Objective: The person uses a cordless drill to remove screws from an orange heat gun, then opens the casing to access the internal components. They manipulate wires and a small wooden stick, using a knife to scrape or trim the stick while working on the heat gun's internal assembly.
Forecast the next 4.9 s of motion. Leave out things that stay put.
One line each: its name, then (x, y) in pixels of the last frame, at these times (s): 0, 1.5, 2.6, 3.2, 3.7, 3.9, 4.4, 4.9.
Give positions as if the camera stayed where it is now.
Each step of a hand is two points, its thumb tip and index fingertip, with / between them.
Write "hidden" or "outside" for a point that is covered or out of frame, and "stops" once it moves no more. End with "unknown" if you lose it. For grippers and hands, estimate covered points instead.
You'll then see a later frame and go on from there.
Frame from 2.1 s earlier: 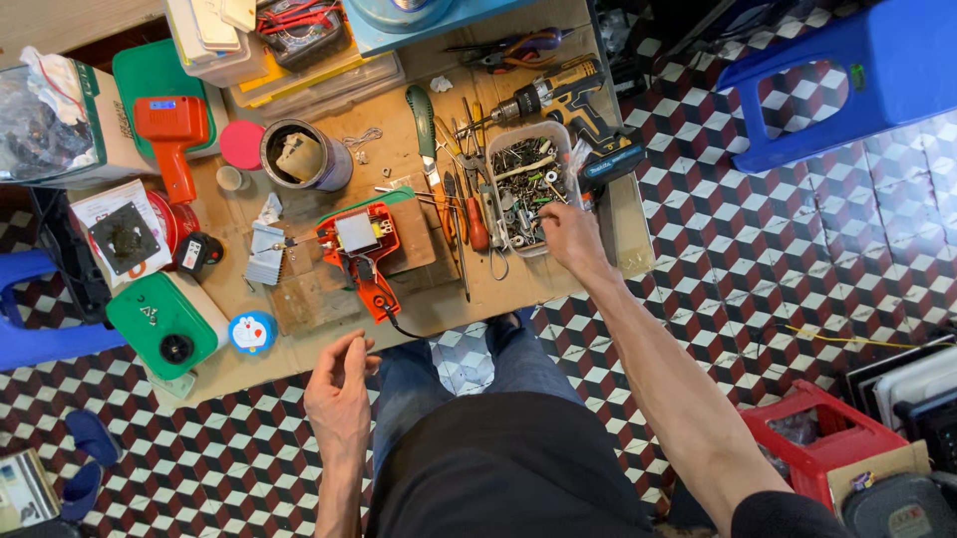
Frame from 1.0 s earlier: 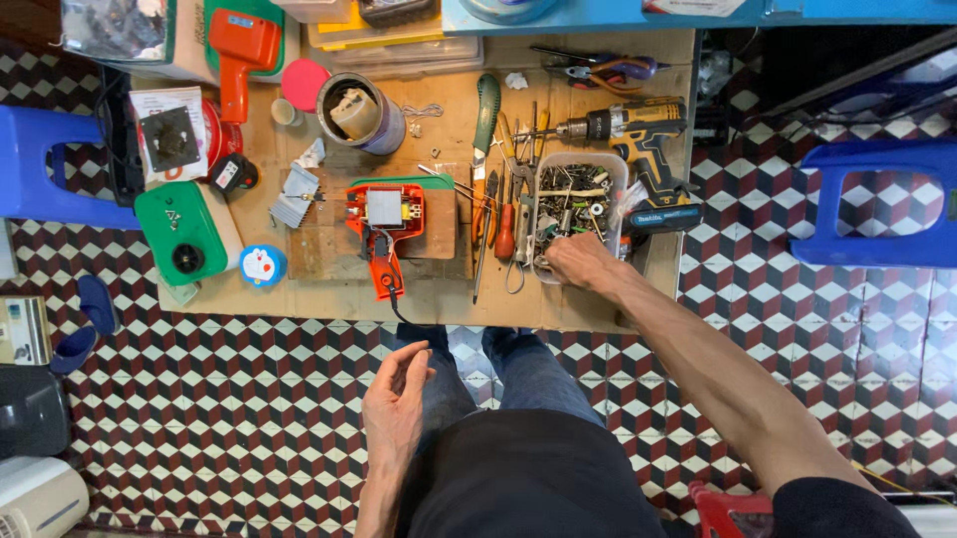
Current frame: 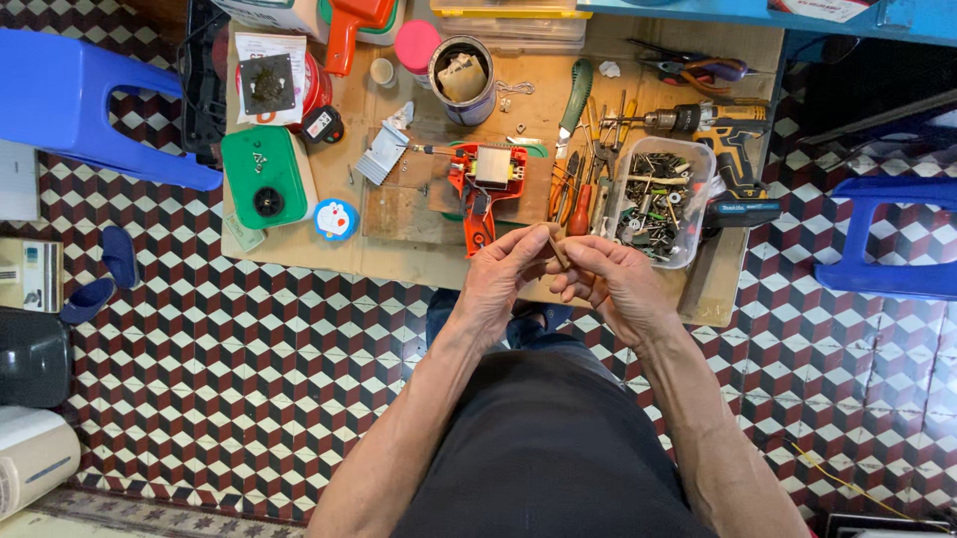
small wooden stick: (558, 248) (496, 238) (492, 240) (481, 229) (463, 222) (462, 228) (452, 187) (473, 165)
left hand: (536, 234)/(554, 233) (470, 235)/(487, 221) (486, 247)/(498, 232) (476, 243)/(492, 239) (465, 234)/(473, 234) (468, 241)/(473, 241) (445, 197)/(445, 191) (469, 175)/(466, 165)
right hand: (577, 246)/(557, 245) (533, 249)/(522, 240) (511, 256)/(508, 247) (505, 247)/(487, 253) (504, 249)/(486, 259) (506, 249)/(491, 257) (511, 253)/(498, 260) (535, 274)/(521, 278)

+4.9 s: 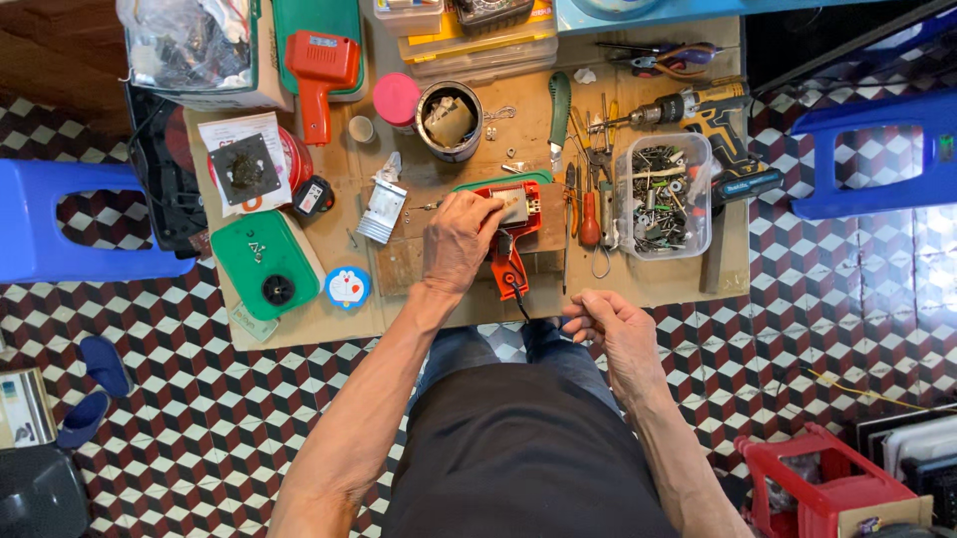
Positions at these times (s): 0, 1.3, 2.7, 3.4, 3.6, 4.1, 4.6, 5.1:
small wooden stick: (505, 203) (493, 208) (531, 228) (502, 184) (501, 184) (507, 187) (526, 212) (546, 227)
left hand: (504, 214)/(499, 205) (497, 239)/(481, 184) (524, 235)/(513, 220) (467, 279)/(452, 269) (473, 272)/(457, 261) (493, 258)/(477, 243) (512, 228)/(505, 210) (528, 221)/(532, 203)
right hand: (591, 294)/(575, 300) (508, 219)/(508, 204) (552, 242)/(544, 230) (513, 197)/(522, 186) (515, 195)/(525, 178) (521, 195)/(526, 200) (538, 219)/(539, 223) (609, 194)/(597, 191)

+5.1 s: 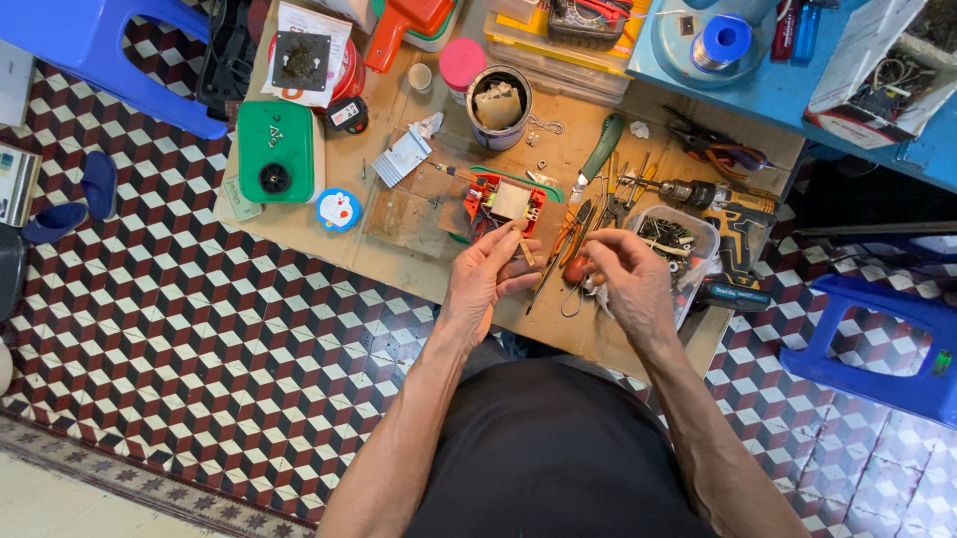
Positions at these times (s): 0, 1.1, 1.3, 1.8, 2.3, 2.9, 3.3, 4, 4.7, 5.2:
small wooden stick: (525, 250) (483, 251) (483, 251) (524, 247) (515, 252) (515, 276) (527, 282) (525, 279) (529, 287) (523, 295)
green utility knife: (600, 151) (580, 152) (586, 141) (607, 220) (609, 264) (598, 300) (591, 304) (624, 348) (557, 336) (536, 338)
left hand: (509, 235)/(524, 223) (485, 255)/(479, 246) (489, 259)/(487, 248) (526, 257)/(529, 245) (510, 263)/(518, 253) (510, 285)/(516, 279) (522, 293)/(528, 286) (518, 288)/(522, 276) (521, 289)/(532, 280) (508, 305)/(524, 299)
right hand: (593, 248)/(586, 240) (592, 148)/(579, 141) (593, 153)/(583, 128) (627, 198)/(588, 192) (605, 279)/(598, 238) (602, 324)/(592, 289) (596, 323)/(586, 321) (604, 364)/(618, 338) (541, 324)/(572, 284) (517, 324)/(542, 283)

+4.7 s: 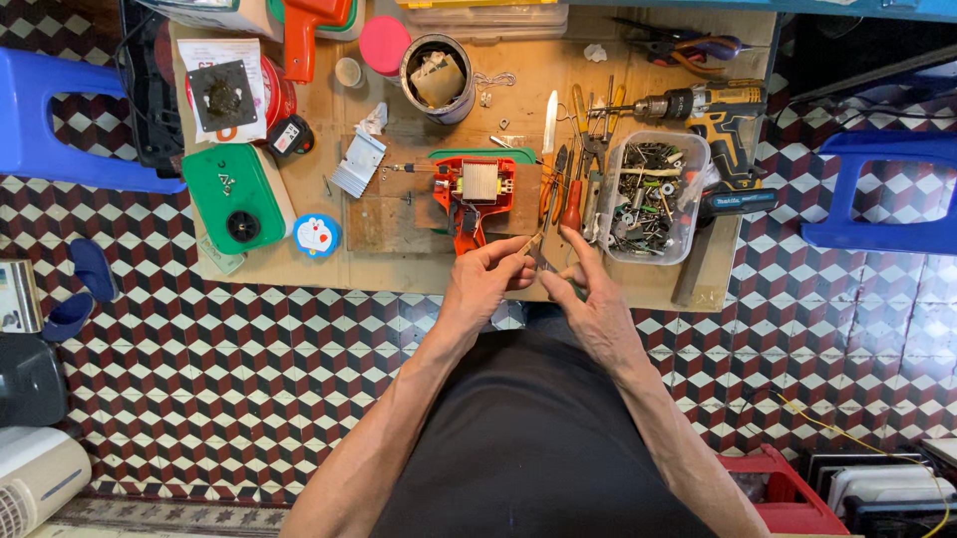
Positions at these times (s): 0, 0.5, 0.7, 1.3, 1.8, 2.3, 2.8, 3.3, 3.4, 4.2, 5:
small wooden stick: (528, 247) (524, 256) (523, 256) (528, 259) (536, 261) (537, 278) (510, 253) (527, 240) (526, 242) (530, 230) (526, 236)
green utility knife: (570, 288) (549, 296) (550, 293) (554, 294) (563, 294) (582, 290) (602, 294) (579, 273) (577, 272) (564, 261) (556, 275)
left hand: (520, 252)/(529, 238) (511, 271)/(526, 260) (510, 273)/(525, 263) (516, 277)/(529, 262) (524, 282)/(536, 268) (528, 299)/(539, 282) (499, 272)/(498, 252) (515, 258)/(512, 233) (522, 263)/(513, 229) (515, 246)/(525, 235) (501, 250)/(522, 237)
right hand: (550, 282)/(571, 230) (526, 289)/(540, 237) (527, 288)/(538, 239) (533, 289)/(536, 245) (543, 288)/(544, 250) (575, 268)/(584, 236) (579, 242)/(566, 233) (549, 223)/(542, 226) (548, 221)/(542, 225) (540, 253)/(552, 200) (529, 271)/(540, 215)

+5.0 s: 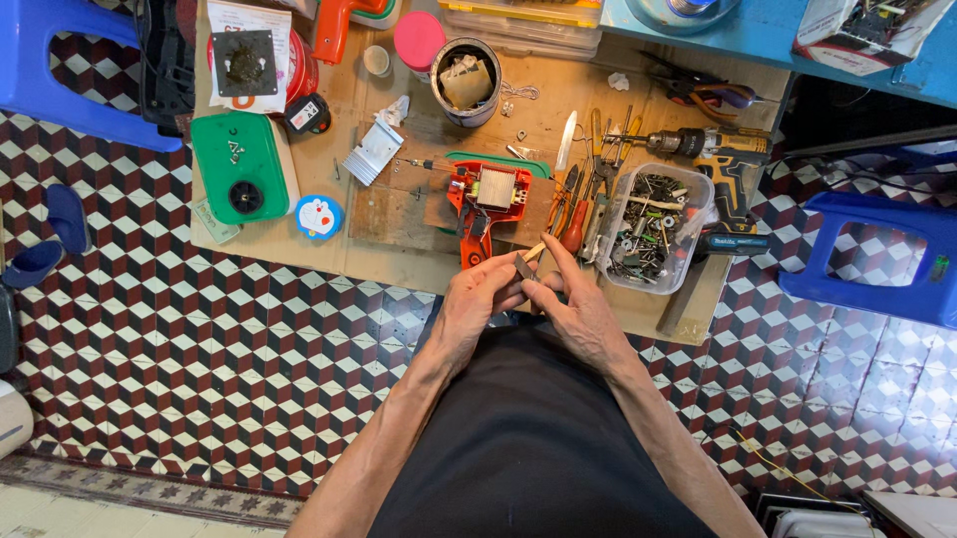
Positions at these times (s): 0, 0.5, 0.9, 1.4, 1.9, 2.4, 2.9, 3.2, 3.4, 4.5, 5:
left hand: (508, 264)/(528, 254) (506, 275)/(527, 263) (504, 270)/(523, 259) (504, 275)/(523, 263) (508, 282)/(515, 269) (511, 283)/(520, 269) (512, 286)/(525, 270) (509, 285)/(522, 270) (511, 287)/(522, 271) (518, 291)/(531, 274) (519, 274)/(522, 273)
right hand: (531, 289)/(548, 236) (535, 286)/(542, 245) (526, 294)/(539, 243) (527, 293)/(540, 245) (527, 300)/(539, 251) stops

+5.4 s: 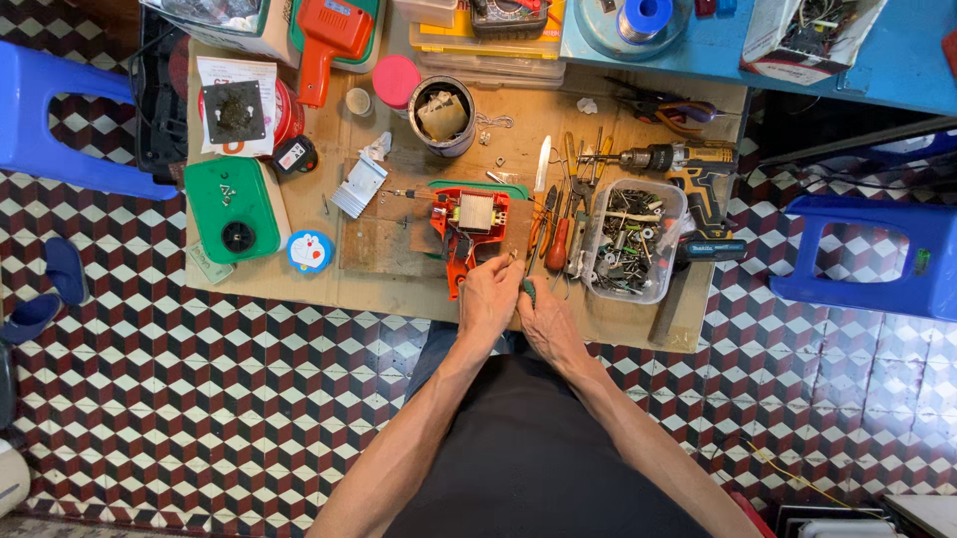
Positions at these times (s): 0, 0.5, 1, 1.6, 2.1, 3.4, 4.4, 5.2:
small wooden stick: (511, 259) (515, 253) (504, 250) (501, 246) (505, 258) (504, 264) (498, 263) (487, 240)
green utility knife: (531, 293) (522, 287) (517, 285) (541, 275) (553, 240) (519, 291) (518, 283) (531, 306)
left hand: (520, 259)/(511, 258) (519, 253)/(515, 263) (502, 257)/(506, 256) (485, 260)/(491, 246) (492, 269)/(495, 261) (503, 261)/(511, 271) (493, 260)/(497, 264) (468, 236)/(487, 239)
right hand: (522, 293)/(526, 287) (513, 279)/(516, 291) (509, 278)/(514, 289) (526, 283)/(533, 300) (523, 245)/(521, 256) (519, 296)/(528, 294) (513, 283)/(521, 287) (527, 282)/(530, 253)

